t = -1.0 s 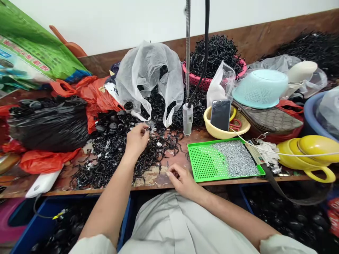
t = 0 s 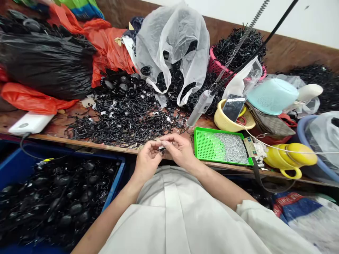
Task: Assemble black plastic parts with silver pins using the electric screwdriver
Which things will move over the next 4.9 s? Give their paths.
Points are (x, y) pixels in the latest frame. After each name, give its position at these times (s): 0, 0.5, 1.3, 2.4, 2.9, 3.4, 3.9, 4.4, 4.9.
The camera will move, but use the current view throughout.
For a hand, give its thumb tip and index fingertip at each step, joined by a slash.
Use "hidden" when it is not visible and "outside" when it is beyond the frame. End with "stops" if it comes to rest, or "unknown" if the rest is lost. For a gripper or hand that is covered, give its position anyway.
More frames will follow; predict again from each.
small white and black mechanism: (162, 147) (158, 143) (159, 143) (175, 132) (171, 138) (163, 152) (163, 155) (162, 155) hidden
round black plastic shell: hidden hidden hidden hidden (166, 136) (159, 155) (166, 155) (161, 160) (162, 136)
left hand: (163, 153)/(161, 146) (157, 149)/(158, 142) (162, 148)/(165, 141) (133, 91)/(130, 86) (167, 136)/(173, 127) (161, 151)/(166, 145) (166, 156)/(169, 149) (165, 156)/(169, 154) (165, 136)/(163, 130)
right hand: (165, 143)/(164, 142) (163, 144)/(164, 146) (164, 142)/(161, 144) (175, 137)/(176, 128) (173, 147)/(175, 134) (164, 158)/(165, 148) (163, 162)/(163, 152) (161, 163)/(161, 153) (173, 136)/(173, 137)

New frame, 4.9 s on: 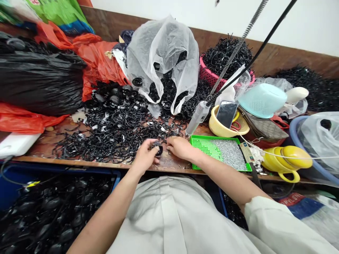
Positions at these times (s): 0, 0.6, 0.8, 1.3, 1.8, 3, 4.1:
small white and black mechanism: hidden hidden hidden hidden hidden (150, 169) (147, 162)
round black plastic shell: (158, 150) (153, 162) (151, 168) (152, 166) (150, 168) (150, 172) (148, 164)
thin black plastic leg piece: hidden hidden hidden (163, 132) (160, 154) (151, 160) (144, 156)
left hand: (160, 149)/(159, 143) (157, 164)/(152, 158) (157, 169)/(151, 164) (155, 164)/(152, 159) (153, 165)/(150, 160) (147, 165)/(148, 162) (143, 156)/(143, 154)
right hand: (169, 147)/(169, 148) (156, 170)/(153, 162) (160, 160)/(154, 156) (164, 135)/(161, 135) (163, 156)/(166, 156) (153, 155)/(155, 158) (157, 154)/(158, 157)

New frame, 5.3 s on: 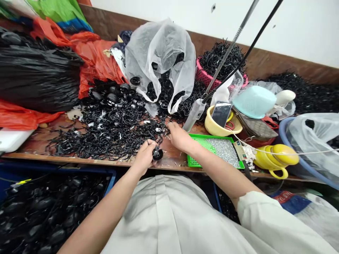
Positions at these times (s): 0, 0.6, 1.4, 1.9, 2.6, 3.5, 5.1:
gray electric screwdriver: (194, 115) (194, 115) (194, 115) (194, 115) (194, 115) (194, 115) (223, 131)
round black plastic shell: (157, 153) (136, 150) (136, 157) (146, 158) (143, 156) (151, 174) (185, 153)
black plastic cover piece: hidden (155, 150) (160, 150) (157, 147) (144, 153) (152, 169) hidden
left hand: (156, 145)/(156, 147) (134, 139)/(134, 142) (135, 146)/(135, 150) (142, 158)/(144, 151) (149, 158)/(143, 148) (152, 175)/(156, 167) (187, 150)/(180, 147)
right hand: (169, 136)/(166, 130) (160, 153)/(155, 144) (165, 152)/(161, 144) (159, 156)/(155, 141) (151, 163)/(145, 146) (156, 170)/(154, 170) (200, 140)/(202, 133)

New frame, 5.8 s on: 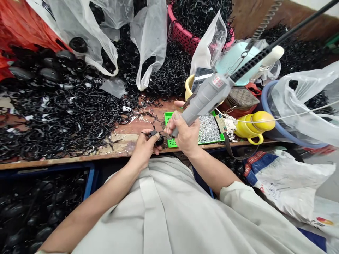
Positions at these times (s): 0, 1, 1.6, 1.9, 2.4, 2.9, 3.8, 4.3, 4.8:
gray electric screwdriver: (201, 103) (192, 94) (208, 94) (217, 89) (190, 91) (214, 96) (188, 88) (185, 92) (208, 98)
left hand: (161, 136)/(154, 133) (161, 134)/(155, 132) (163, 126)/(161, 131) (163, 127)/(161, 131) (162, 130)/(161, 133) (163, 127)/(161, 130) (169, 140)/(162, 130) stops
right hand: (175, 114)/(176, 105) (167, 113)/(167, 113) (188, 105)/(192, 104) (191, 101)/(194, 94) (164, 109)/(168, 110) (193, 106)/(196, 102) (163, 101)/(166, 96) (164, 103)/(169, 96) (188, 107)/(193, 104)

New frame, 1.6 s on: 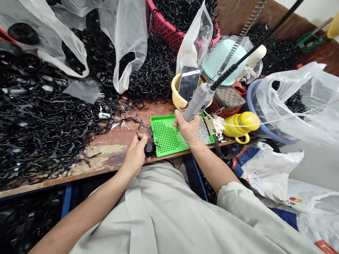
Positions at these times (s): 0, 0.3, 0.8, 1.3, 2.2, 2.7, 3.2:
gray electric screwdriver: (197, 104) (208, 103) (178, 105) (202, 105) (177, 101) (175, 105) (197, 106)
left hand: (149, 136)/(147, 141) (149, 137)/(148, 141) (149, 140)/(147, 143) (150, 137)/(148, 140) (157, 151)/(148, 140) (156, 151)/(148, 143) (157, 148)/(148, 142)
right hand: (175, 112)/(180, 109) (178, 111)/(181, 101) (147, 122)/(152, 121) (181, 114)/(184, 108) (144, 114)/(149, 105) (146, 117)/(153, 105) (176, 115)/(181, 110)

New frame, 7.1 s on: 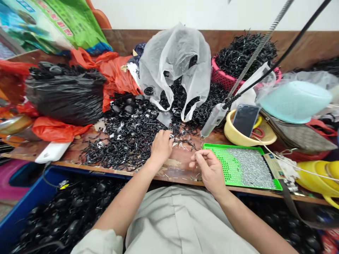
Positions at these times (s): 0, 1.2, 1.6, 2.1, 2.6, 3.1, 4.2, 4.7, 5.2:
small white and black mechanism: (172, 136) (170, 164) (170, 165) (167, 173) (172, 174) (177, 175) (175, 170) (170, 182) (158, 175)
round black plastic shell: hidden hidden hidden hidden hidden hidden (168, 171) (168, 184) (160, 183)
left hand: (173, 141)/(174, 138) (172, 170)/(170, 160) (171, 172)/(170, 163) (172, 177)/(174, 170) (167, 169)/(169, 163) (134, 111)/(124, 103) (166, 165)/(170, 161) (172, 183)/(173, 173) (162, 178)/(159, 172)
right hand: (198, 157)/(196, 157) (174, 166)/(175, 167) (175, 166)/(176, 168) (171, 174)/(168, 174) (167, 173)/(160, 163) (179, 180)/(177, 171) (175, 175)/(176, 166) (171, 189)/(168, 177) (192, 166)/(196, 158)

